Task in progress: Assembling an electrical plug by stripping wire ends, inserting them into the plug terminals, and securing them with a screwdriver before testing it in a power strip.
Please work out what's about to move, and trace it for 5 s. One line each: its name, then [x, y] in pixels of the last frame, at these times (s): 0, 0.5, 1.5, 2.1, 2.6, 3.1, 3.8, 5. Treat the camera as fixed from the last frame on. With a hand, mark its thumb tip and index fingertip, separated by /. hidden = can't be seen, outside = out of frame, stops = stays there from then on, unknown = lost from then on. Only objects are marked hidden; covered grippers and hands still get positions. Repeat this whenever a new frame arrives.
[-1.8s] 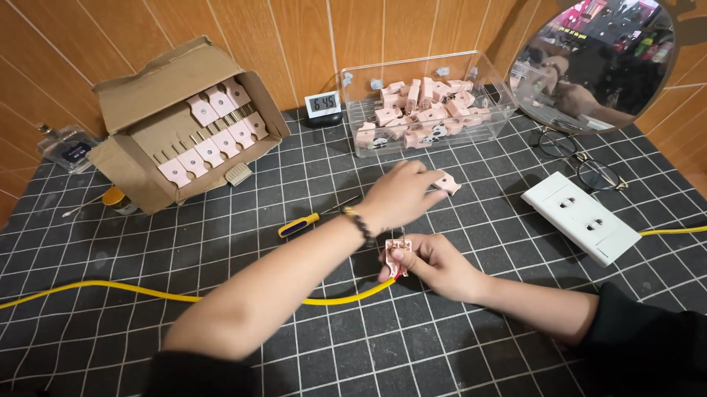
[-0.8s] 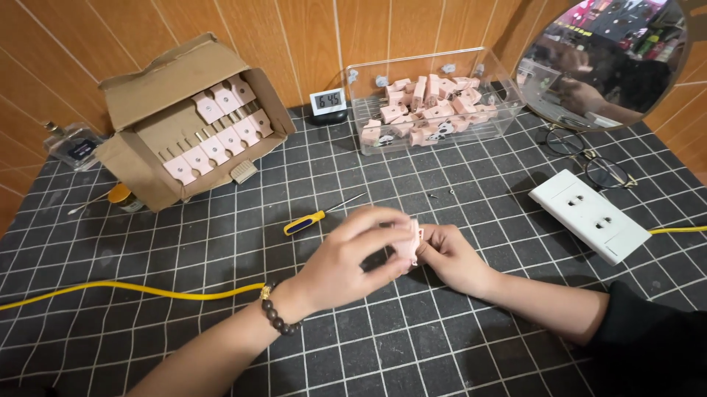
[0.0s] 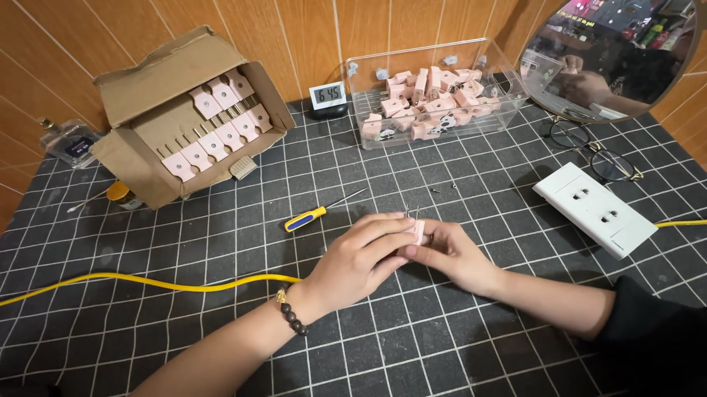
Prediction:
pink plug body: [416, 233] [411, 245] [388, 235] [391, 233] [401, 237] [384, 227] [396, 241] [415, 223]
pink plug cover: [415, 232] [411, 244] [388, 235] [391, 231] [401, 236] [384, 227] [396, 241] [415, 220]
left hand: [407, 256]/[416, 237] [403, 246]/[396, 213] [383, 226]/[385, 223] [388, 231]/[388, 227] [397, 240]/[391, 233] [376, 218]/[377, 217] [390, 235]/[391, 230] [303, 223]/[310, 209]
right hand: [408, 249]/[397, 245] [403, 259]/[402, 258] [441, 199]/[438, 195] [400, 246]/[395, 240] [397, 253]/[395, 228] [462, 184]/[460, 183] [412, 223]/[407, 226] [408, 234]/[413, 231]

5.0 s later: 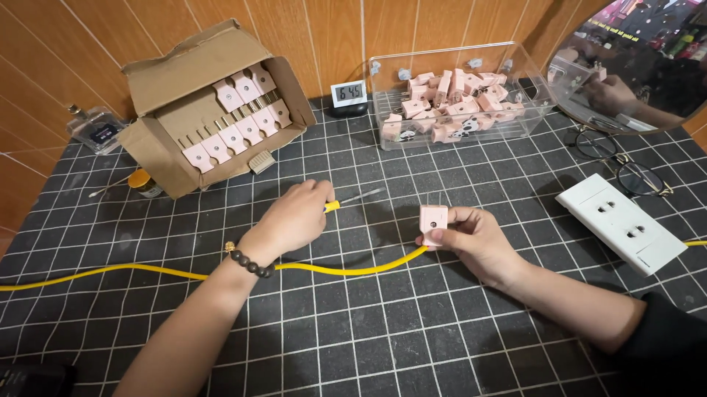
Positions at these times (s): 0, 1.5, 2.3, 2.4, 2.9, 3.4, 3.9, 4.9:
yellow and blue screwdriver: [329, 206] [389, 247] [389, 250] [387, 244] [389, 241] [398, 235] [401, 234] [405, 232]
left hand: [320, 218]/[327, 205] [392, 261]/[378, 267] [391, 257]/[390, 258] [405, 255]/[383, 225] [414, 262]/[392, 223] [385, 256]/[398, 248] [385, 256]/[390, 246] [403, 248]/[384, 258]

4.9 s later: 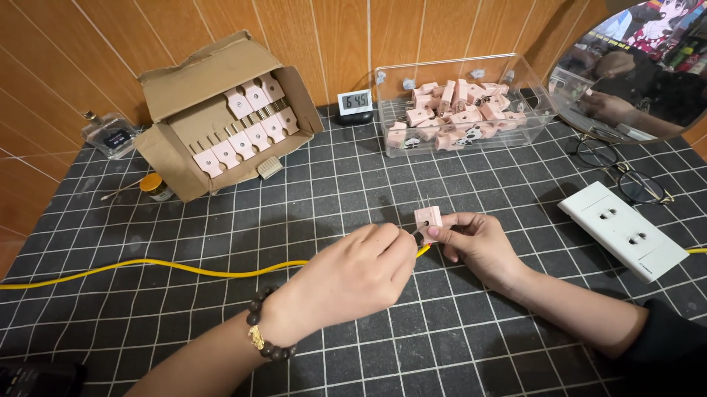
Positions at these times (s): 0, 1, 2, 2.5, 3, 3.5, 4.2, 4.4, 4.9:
pink plug body: [429, 223] [452, 229] [416, 235] [408, 231] [409, 234] [402, 238] [412, 248] stops
pink plug cover: [429, 221] [452, 229] [417, 235] [409, 231] hidden hidden [412, 251] stops
yellow and blue screwdriver: [415, 232] [329, 209] stops
white power strip: [623, 230] [623, 230] [536, 211] [469, 239] [427, 251] stops
yellow plug cable: [202, 271] [213, 273] [207, 281] [199, 274] [206, 286] [208, 288] [210, 276] stops
left hand: [412, 248]/[394, 258] [437, 275]/[432, 225] [412, 242]/[408, 227] [407, 233]/[404, 216] [417, 242]/[411, 224] [410, 252]/[403, 234] [663, 291]/outside outside [485, 371]/[495, 354]
right hand: [430, 231]/[430, 235] [453, 228]/[445, 220] [507, 244]/[512, 197] [488, 275]/[490, 215] [438, 285]/[436, 220] [437, 289]/[436, 222] [422, 90]/[439, 82] [437, 89]/[450, 86] [435, 244]/[439, 207]

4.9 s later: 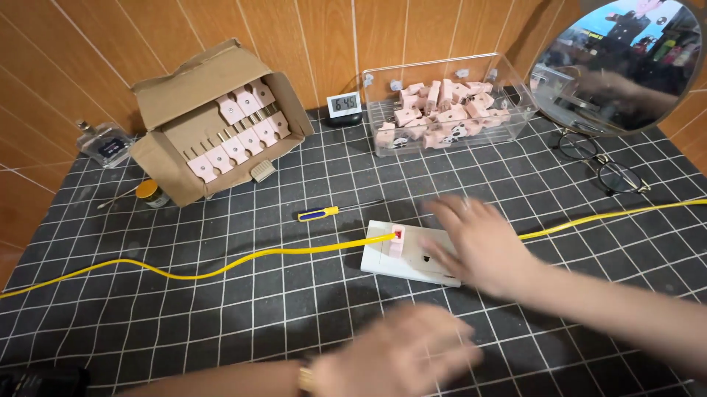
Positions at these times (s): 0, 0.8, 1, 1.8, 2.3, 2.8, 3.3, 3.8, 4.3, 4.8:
left hand: [468, 364]/[477, 347] [400, 288]/[388, 230] [400, 290]/[391, 238] [402, 287]/[392, 230] [401, 288]/[389, 236] stops
right hand: [422, 245]/[426, 209] [432, 292]/[425, 220] [432, 291]/[418, 234] [433, 291]/[426, 218] [432, 290]/[418, 228] [433, 288]/[417, 232] [433, 287]/[419, 232] [433, 287]/[419, 233] [433, 288]/[421, 223] [433, 289]/[423, 221]

